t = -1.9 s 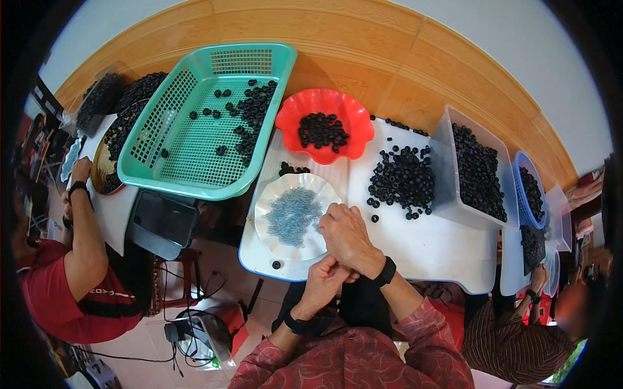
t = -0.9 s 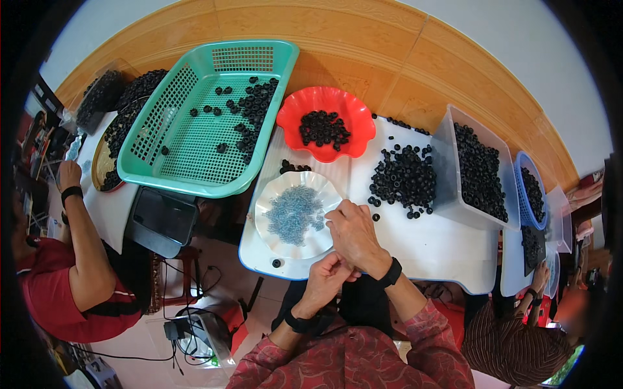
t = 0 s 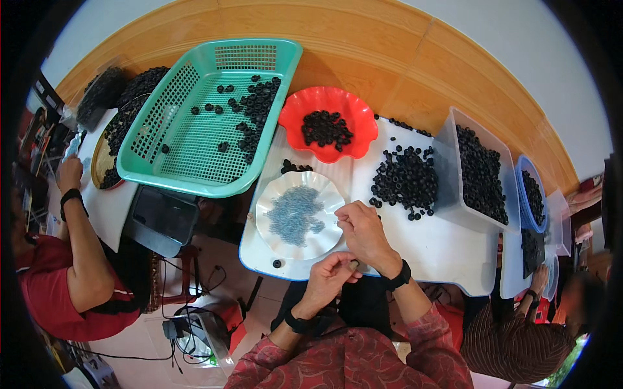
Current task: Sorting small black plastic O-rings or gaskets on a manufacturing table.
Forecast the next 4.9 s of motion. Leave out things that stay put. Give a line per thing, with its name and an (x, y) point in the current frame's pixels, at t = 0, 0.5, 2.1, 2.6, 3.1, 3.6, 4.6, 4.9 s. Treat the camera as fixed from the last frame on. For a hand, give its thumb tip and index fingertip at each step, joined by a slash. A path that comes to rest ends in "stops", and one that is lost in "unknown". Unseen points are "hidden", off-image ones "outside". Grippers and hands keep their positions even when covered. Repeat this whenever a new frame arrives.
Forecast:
right hand: (344, 222)/(341, 214) (366, 245)/(367, 236) (372, 265)/(375, 256) (372, 264)/(375, 255) (414, 234)/(421, 214) (407, 228)/(403, 209) (407, 240)/(407, 231) (404, 232)/(403, 227)

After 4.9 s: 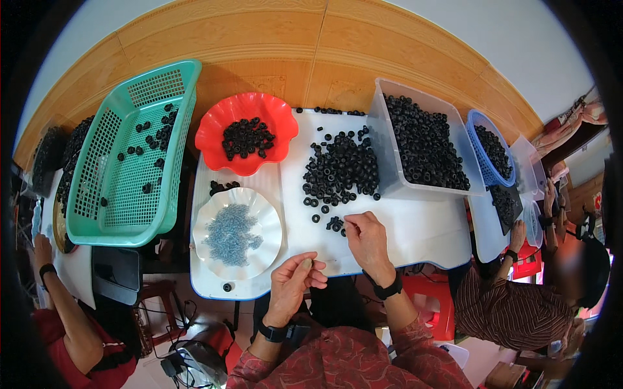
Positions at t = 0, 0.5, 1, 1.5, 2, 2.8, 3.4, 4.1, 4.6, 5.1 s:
small black plastic bushing: hidden hidden (358, 229) (357, 234) (332, 261) (332, 262) (333, 263) (327, 269) stops
right hand: (351, 224)/(349, 219) (342, 223)/(344, 222) (361, 232)/(365, 228) (361, 240)/(363, 231) (339, 265)/(336, 256) (337, 266)/(333, 258) (336, 268)/(336, 260) (331, 272)/(330, 264) stops

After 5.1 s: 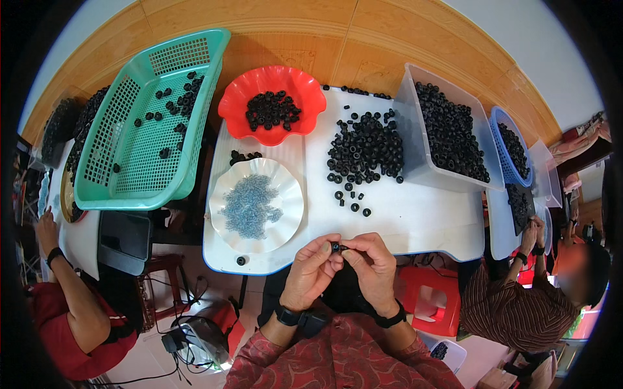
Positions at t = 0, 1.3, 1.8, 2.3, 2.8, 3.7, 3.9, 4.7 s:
black plastic ring: (336, 247) (338, 248) (338, 250) hidden hidden hidden (343, 261) hidden
left hand: (324, 245)/(336, 237) (330, 248)/(337, 238) (329, 249)/(337, 241) (335, 252)/(336, 242) (338, 254)/(337, 245) (339, 259)/(340, 248) (337, 257)/(339, 248) (334, 254)/(339, 249)
right hand: (348, 251)/(347, 242) (349, 251)/(349, 243) (348, 254)/(349, 247) (344, 257)/(346, 249) (343, 262)/(347, 252) (344, 263)/(346, 256) (347, 256)/(349, 246) (323, 253)/(327, 247)

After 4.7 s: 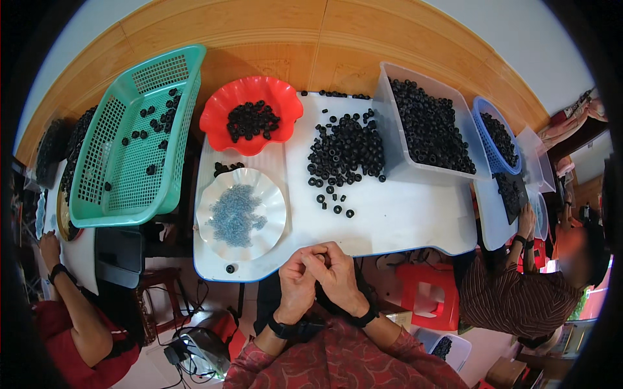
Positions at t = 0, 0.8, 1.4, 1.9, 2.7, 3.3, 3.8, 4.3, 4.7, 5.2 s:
black plastic ring: hidden (308, 250) (283, 181) hidden hidden hidden hidden hidden hidden hidden
left hand: (319, 257)/(324, 251) (293, 245)/(313, 240) (271, 173)/(287, 174) (258, 158)/(271, 156) (318, 243)/(321, 239) (312, 244)/(315, 235) (313, 268)/(316, 267) (311, 267)/(315, 264) stops
right hand: (308, 256)/(313, 251) (338, 246)/(328, 235) (330, 253)/(333, 237) (345, 245)/(346, 234) (353, 219)/(356, 209) (322, 249)/(318, 239) (276, 230)/(273, 224) (277, 221)/(279, 219) (270, 225)/(271, 219) (286, 223)/(288, 218)

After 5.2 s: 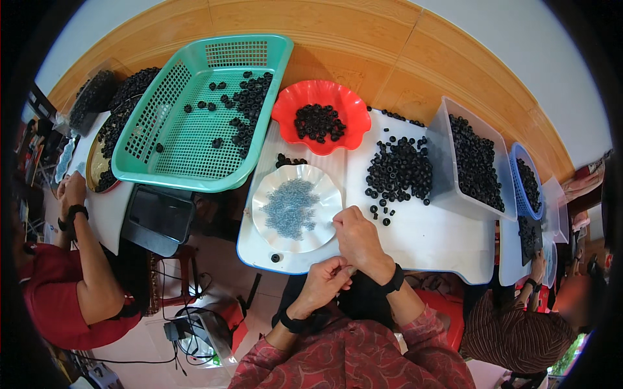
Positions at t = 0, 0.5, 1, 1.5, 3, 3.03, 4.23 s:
pinch of tiny blue-grey pins: hidden hidden hidden (336, 225) (365, 240) (365, 240) (349, 238)
left hand: (350, 270)/(354, 265) (351, 270)/(354, 267) (348, 271)/(352, 268) (348, 265)/(352, 263) (362, 246)/(363, 241) (362, 246)/(363, 241) (345, 248)/(349, 245)
right hand: (337, 225)/(339, 221) (334, 225)/(332, 221) (318, 229)/(319, 224) (341, 227)/(341, 224) (371, 240)/(370, 236) stops

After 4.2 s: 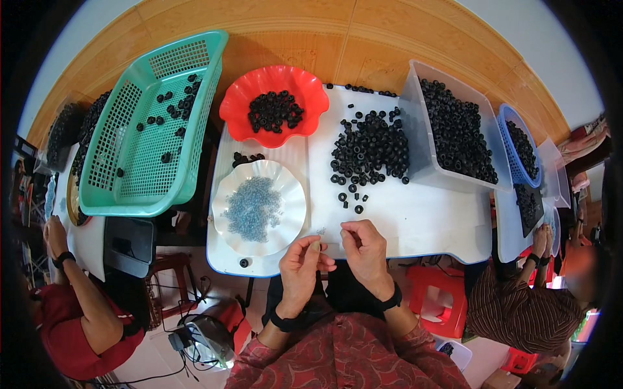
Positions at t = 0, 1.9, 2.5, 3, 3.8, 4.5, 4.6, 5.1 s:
black plastic ring: hidden hidden (317, 251) (324, 253) (327, 254) (333, 253) (331, 252) (329, 251)
pinch of tiny blue-grey pins: (320, 232) hidden (332, 219) stops
left hand: (317, 244)/(322, 239) (309, 252)/(316, 241) (309, 253)/(317, 241) (317, 256)/(323, 242) (318, 256)/(327, 244) (326, 253)/(335, 244) (324, 252)/(333, 243) (320, 251)/(330, 241)
right hand: (347, 232)/(346, 226) (327, 236)/(325, 227) (342, 249)/(342, 244) (338, 255)/(338, 250) (339, 255)/(340, 253) (358, 233)/(359, 230) (371, 215)/(371, 209) (367, 203)/(371, 197)

